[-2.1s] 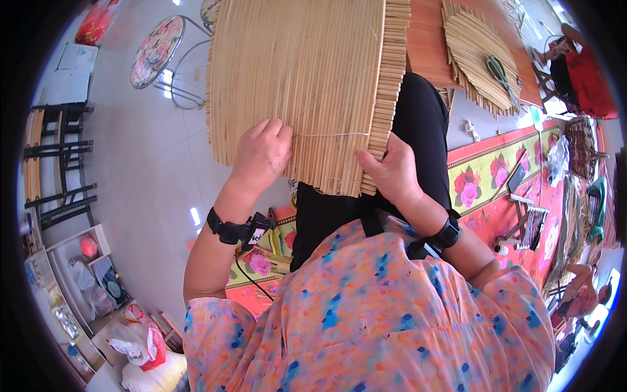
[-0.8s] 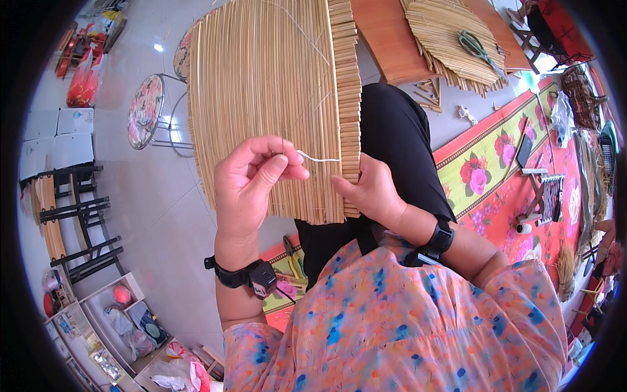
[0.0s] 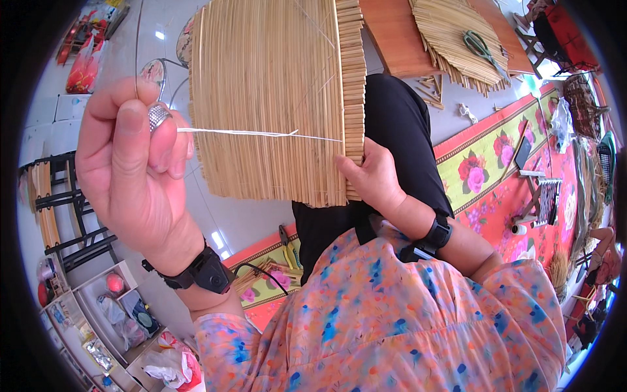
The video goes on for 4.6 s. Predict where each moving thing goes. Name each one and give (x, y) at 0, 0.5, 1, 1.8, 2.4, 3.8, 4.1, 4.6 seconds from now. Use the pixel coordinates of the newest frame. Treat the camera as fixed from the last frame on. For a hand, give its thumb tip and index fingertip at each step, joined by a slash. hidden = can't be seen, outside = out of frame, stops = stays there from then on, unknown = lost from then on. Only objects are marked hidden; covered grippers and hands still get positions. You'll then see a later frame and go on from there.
double-layer reed mat: (278, 93) (279, 92) (363, 2) (361, 83) (347, 61) (336, 64) stops
needle with white thread: (142, 98) (197, 122) (165, 202) (238, 187) (315, 81) (359, 80) stops
left hand: (112, 115)/(139, 94) (184, 110)/(192, 106) (142, 203)/(149, 189) (206, 172)/(217, 160) (303, 89)/(307, 86) (330, 99)/(334, 86) stops
right hand: (339, 158)/(342, 151) (339, 155)/(338, 144) (423, 116)/(425, 92) (418, 82)/(419, 80) (398, 63)/(399, 67) (417, 127)/(412, 103) stops

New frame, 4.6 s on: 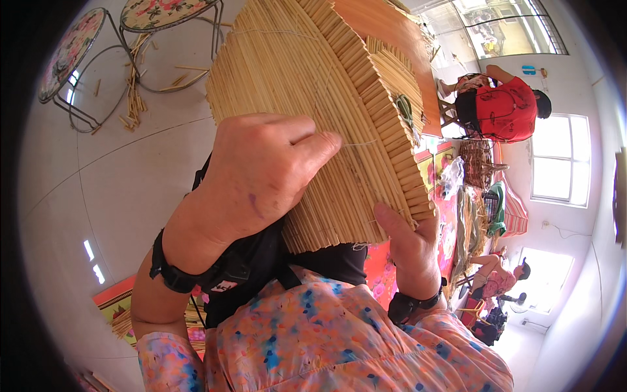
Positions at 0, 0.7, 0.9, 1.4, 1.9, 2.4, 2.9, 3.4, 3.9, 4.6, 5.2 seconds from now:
double-layer reed mat: (315, 108) (315, 108) (317, 108) (324, 105) (341, 117) (333, 127) (334, 115) (322, 116) stops
needle with white thread: (355, 144) (354, 143) (356, 143) (356, 144) (336, 144) hidden hidden hidden hidden hidden hidden
left hand: (314, 152)/(328, 141) (312, 152)/(328, 140) (305, 154)/(325, 140) (312, 147)/(326, 139) (303, 140)/(325, 136) (244, 144)/(272, 141) (223, 155)/(245, 147) (235, 165)/(255, 154) (241, 161)/(268, 151) (244, 166)/(270, 156) (245, 164)/(261, 153)
right hand: (380, 204)/(376, 179) (379, 204)/(375, 177) (379, 205)/(375, 178) (370, 212)/(368, 180) (378, 274)/(364, 161) (336, 209)/(347, 165) (333, 208)/(349, 161) (326, 214)/(345, 162) (327, 216)/(348, 163) (337, 277)/(342, 160) (323, 274)/(343, 156)

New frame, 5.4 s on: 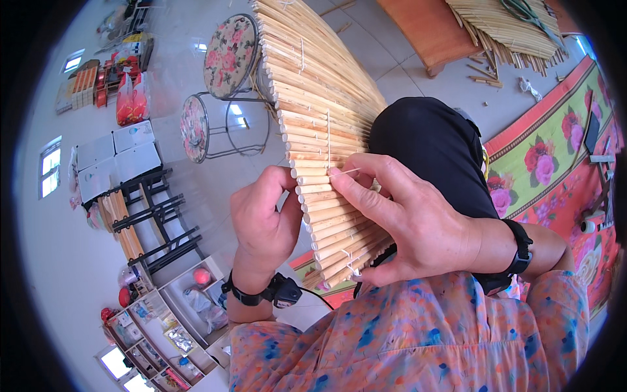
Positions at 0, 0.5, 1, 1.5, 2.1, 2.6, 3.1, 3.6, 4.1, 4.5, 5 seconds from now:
double-layer reed mat: (325, 127) (327, 131) (310, 150) (235, 207) (299, 147) (311, 141) (318, 137) (317, 130) (328, 129) (328, 131) (342, 123)
needle with white thread: (345, 171) hidden hidden hidden hidden (372, 202) (377, 196) (321, 211) (297, 201) (378, 195) (280, 237)
left hand: (297, 186)/(296, 178) (245, 147)/(247, 142) (275, 167)/(279, 132) (249, 280)/(237, 259) (329, 206)/(341, 185) (348, 234)/(355, 222) (373, 195)/(372, 189) (298, 205)/(317, 196) (275, 198)/(277, 186) (368, 191)/(369, 180) (191, 172)/(214, 143)
right hand: (368, 270)/(335, 170) (364, 262)/(340, 171) (347, 274)/(313, 218) (363, 279)/(305, 291) (391, 240)/(387, 209) (381, 196)/(386, 182) (380, 198)/(384, 191) (382, 195)/(387, 188) (383, 193)/(387, 184) (382, 193)/(384, 181) (383, 195)/(384, 175)

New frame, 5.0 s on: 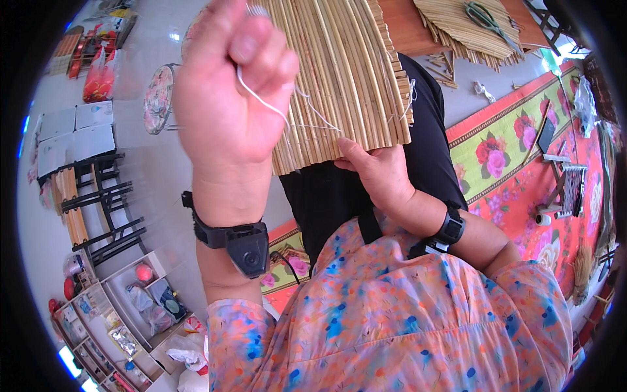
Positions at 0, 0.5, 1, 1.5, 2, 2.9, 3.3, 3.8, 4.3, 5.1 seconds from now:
double-layer reed mat: (309, 73) (364, 91) (295, 65) outside (366, 46) (314, 37) (334, 38) (332, 42) (331, 37) (324, 36)
needle with white thread: (253, 90) (356, 34) outside (47, 205) (240, 149) (161, 113) (276, 110) (330, 90) (181, 93) (302, 98)
left hand: outside outside (170, 13)/outside (69, 230)/(63, 186) (206, 120)/(219, 100) (100, 119)/(103, 81) (255, 101)/(257, 67) (306, 111)/(308, 86) (119, 79)/(115, 53) (277, 108)/(282, 81)
right hand: (340, 142)/(341, 129) (345, 139)/(348, 122) (350, 125)/(345, 106) (446, 105)/(450, 78) (425, 72)/(420, 54) (374, 59)/(381, 61) (393, 84)/(399, 75) (397, 92)/(401, 72) (400, 87)/(402, 69) (397, 85)/(405, 87)

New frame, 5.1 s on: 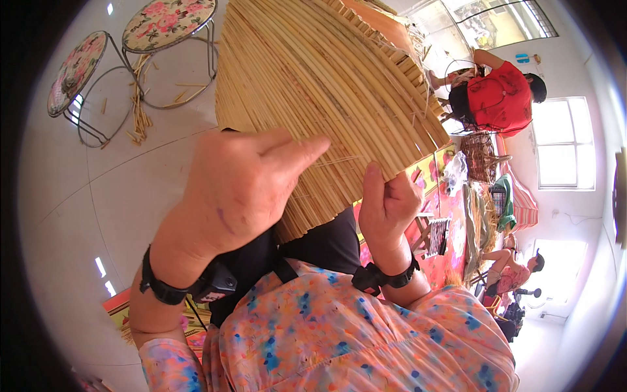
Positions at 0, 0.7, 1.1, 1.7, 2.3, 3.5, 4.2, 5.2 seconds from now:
double-layer reed mat: (321, 100) (326, 104) (326, 105) (309, 98) (282, 107) (339, 96) (330, 114) (333, 115)
needle with white thread: (333, 160) (348, 157) (347, 158) (302, 160) hidden (320, 162) (345, 160) (346, 161)
left hand: (291, 155)/(322, 137) (304, 178)/(325, 156) (303, 176)/(326, 155) (266, 165)/(295, 149) (198, 226)/(201, 192) (301, 174)/(331, 150) (298, 174)/(335, 154) (302, 179)/(328, 157)
right hand: (368, 165)/(369, 167) (363, 165)/(368, 169) (363, 166)/(367, 167) (328, 169)/(338, 157) (307, 235)/(303, 172) (331, 188)/(355, 147) (350, 173)/(363, 149) (356, 171)/(365, 153)

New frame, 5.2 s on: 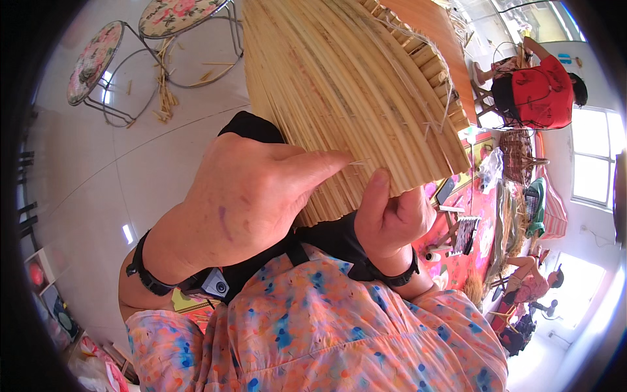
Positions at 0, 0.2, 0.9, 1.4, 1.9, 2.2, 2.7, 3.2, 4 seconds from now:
double-layer reed mat: (351, 106) (349, 106) (349, 106) (342, 102) (315, 101) (320, 96) (325, 90) stops
left hand: (307, 179)/(336, 157) (310, 179)/(339, 160) (310, 178)/(338, 159) (298, 173)/(333, 158) (232, 188)/(241, 163) (205, 176)/(209, 113) unknown
right hand: (373, 171)/(385, 151) (372, 170)/(384, 151) (371, 169)/(385, 151) (352, 176)/(373, 154) (318, 221)/(341, 171) (329, 226)/(337, 176) (340, 227)/(343, 173) stops

